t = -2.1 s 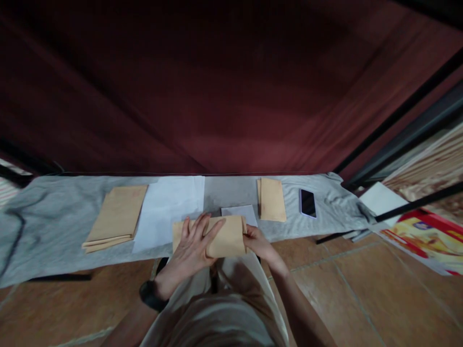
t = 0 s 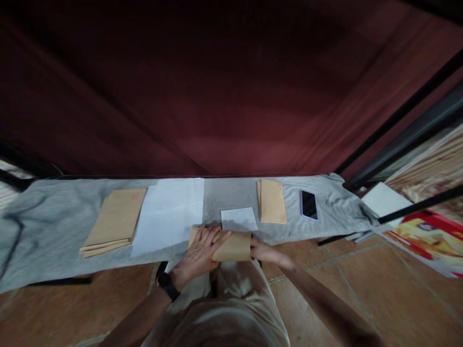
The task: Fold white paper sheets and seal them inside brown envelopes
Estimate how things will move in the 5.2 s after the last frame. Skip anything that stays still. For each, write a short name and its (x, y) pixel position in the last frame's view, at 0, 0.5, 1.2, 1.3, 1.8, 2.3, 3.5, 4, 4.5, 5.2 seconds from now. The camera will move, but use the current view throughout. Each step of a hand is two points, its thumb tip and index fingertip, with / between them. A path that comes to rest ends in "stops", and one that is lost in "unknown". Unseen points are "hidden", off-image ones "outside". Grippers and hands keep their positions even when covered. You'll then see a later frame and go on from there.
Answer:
brown envelope: (220, 244) (219, 238) (196, 236) (192, 238) (185, 244) (190, 238) (197, 239) (194, 237) (204, 234) (209, 231)
folded white paper: (239, 220) (239, 220) (239, 220) (239, 220) (240, 223) (245, 207) hidden (237, 215) (239, 219) (244, 219)
left hand: (213, 256)/(229, 233) (214, 250)/(226, 225) (194, 249)/(194, 221) (189, 253)/(190, 225) (184, 258)/(185, 231) (188, 253)/(187, 227) (198, 250)/(201, 226) (196, 247)/(198, 223) (203, 246)/(207, 220) (207, 243)/(212, 219)

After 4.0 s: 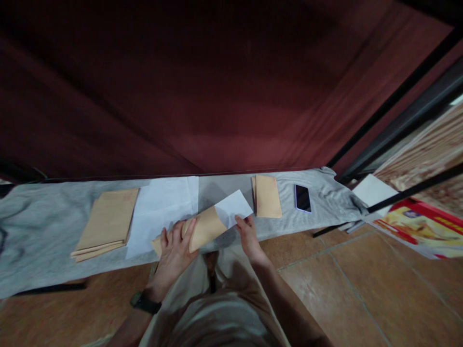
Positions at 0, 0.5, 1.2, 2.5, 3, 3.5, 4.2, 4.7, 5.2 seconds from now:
brown envelope: (190, 235) (200, 231) (204, 228) (222, 204) (225, 203) (220, 206) stops
left hand: (193, 244)/(193, 221) (200, 243)/(203, 218) (204, 240)/(207, 216) (229, 219)/(226, 215) (228, 223)/(223, 216) unknown
right hand: (238, 218)/(239, 212) (243, 219)/(243, 220) (234, 224)/(235, 225) (240, 221)/(242, 221) (239, 221)/(242, 223) (232, 235)/(228, 221) stops

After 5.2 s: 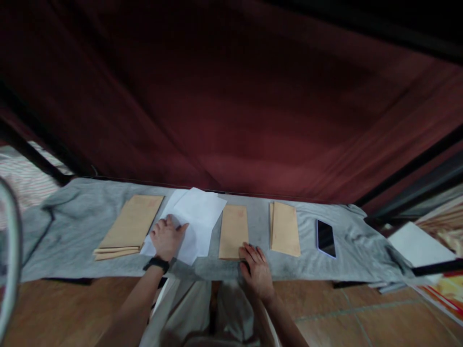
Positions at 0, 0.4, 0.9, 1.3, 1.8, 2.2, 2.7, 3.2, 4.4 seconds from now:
brown envelope: (234, 231) (234, 231) (234, 231) (236, 230) (236, 228) (236, 228) (236, 229) (235, 229) (243, 226)
left hand: (184, 224)/(167, 218) (176, 226)/(158, 223) (187, 231)/(178, 221) (231, 235)/(233, 222) (239, 240)/(242, 228) (230, 256)/(236, 250) (224, 268)/(233, 256) (226, 263)/(228, 257) (242, 251)/(238, 245)
right hand: (244, 265)/(239, 251) (244, 265)/(240, 251) (244, 265)/(240, 250) (244, 265)/(241, 250) (244, 263)/(241, 252) (246, 255)/(242, 252) (232, 274)/(231, 256) (239, 267)/(238, 251) unknown

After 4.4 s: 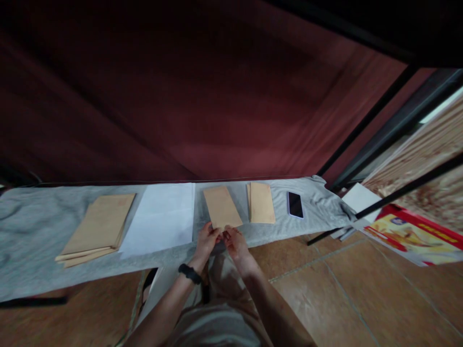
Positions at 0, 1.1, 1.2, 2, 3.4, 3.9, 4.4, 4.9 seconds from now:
brown envelope: (222, 207) (215, 214) stops
left hand: (223, 228)/(219, 225) (221, 202)/(220, 193) (221, 201)/(222, 193) (227, 227)/(230, 216) (216, 262)/(217, 238) (216, 261)/(218, 237) (210, 260)/(209, 240) (219, 246)/(220, 230)

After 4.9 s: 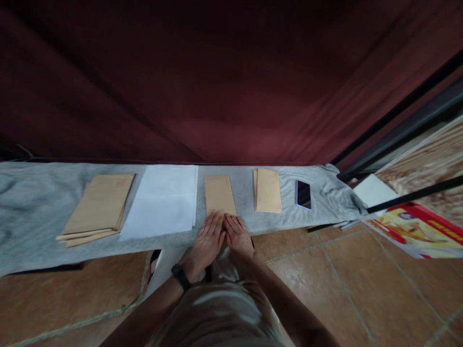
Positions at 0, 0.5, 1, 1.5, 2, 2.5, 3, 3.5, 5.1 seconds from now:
left hand: (223, 233)/(223, 218) (230, 223)/(229, 206) (228, 233)/(230, 215) (230, 235)/(230, 220) (229, 236)/(233, 218) (230, 236)/(233, 218) (230, 236)/(232, 219) (228, 235)/(230, 220) (219, 225)/(219, 219)
right hand: (226, 233)/(222, 220) (225, 233)/(222, 223) (231, 226)/(228, 215) (220, 205)/(218, 196) (219, 189)/(221, 180) (208, 195)/(205, 186) (215, 197)/(212, 188) (226, 226)/(226, 211) unknown

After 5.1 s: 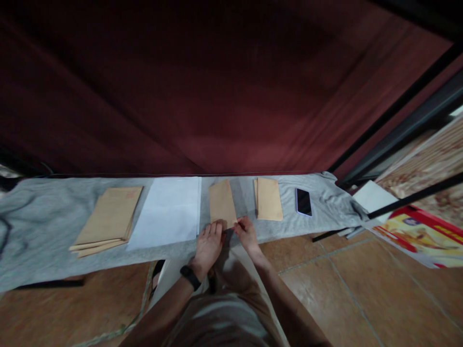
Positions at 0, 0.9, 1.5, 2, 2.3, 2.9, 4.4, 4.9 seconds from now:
brown envelope: (222, 204) (218, 208) (239, 217) (233, 214) (236, 214) (272, 194) (268, 200) (268, 200)
white paper sheet: (166, 210) (166, 210) (166, 210) (166, 210) (166, 210) (166, 210) (166, 210) (187, 220)
left hand: (222, 233)/(222, 227) (220, 224)/(219, 223) (226, 244)/(234, 240) (223, 236)/(217, 224) (228, 233)/(222, 225) (227, 236)/(225, 234) (199, 239)/(183, 226) (194, 255)/(204, 237)

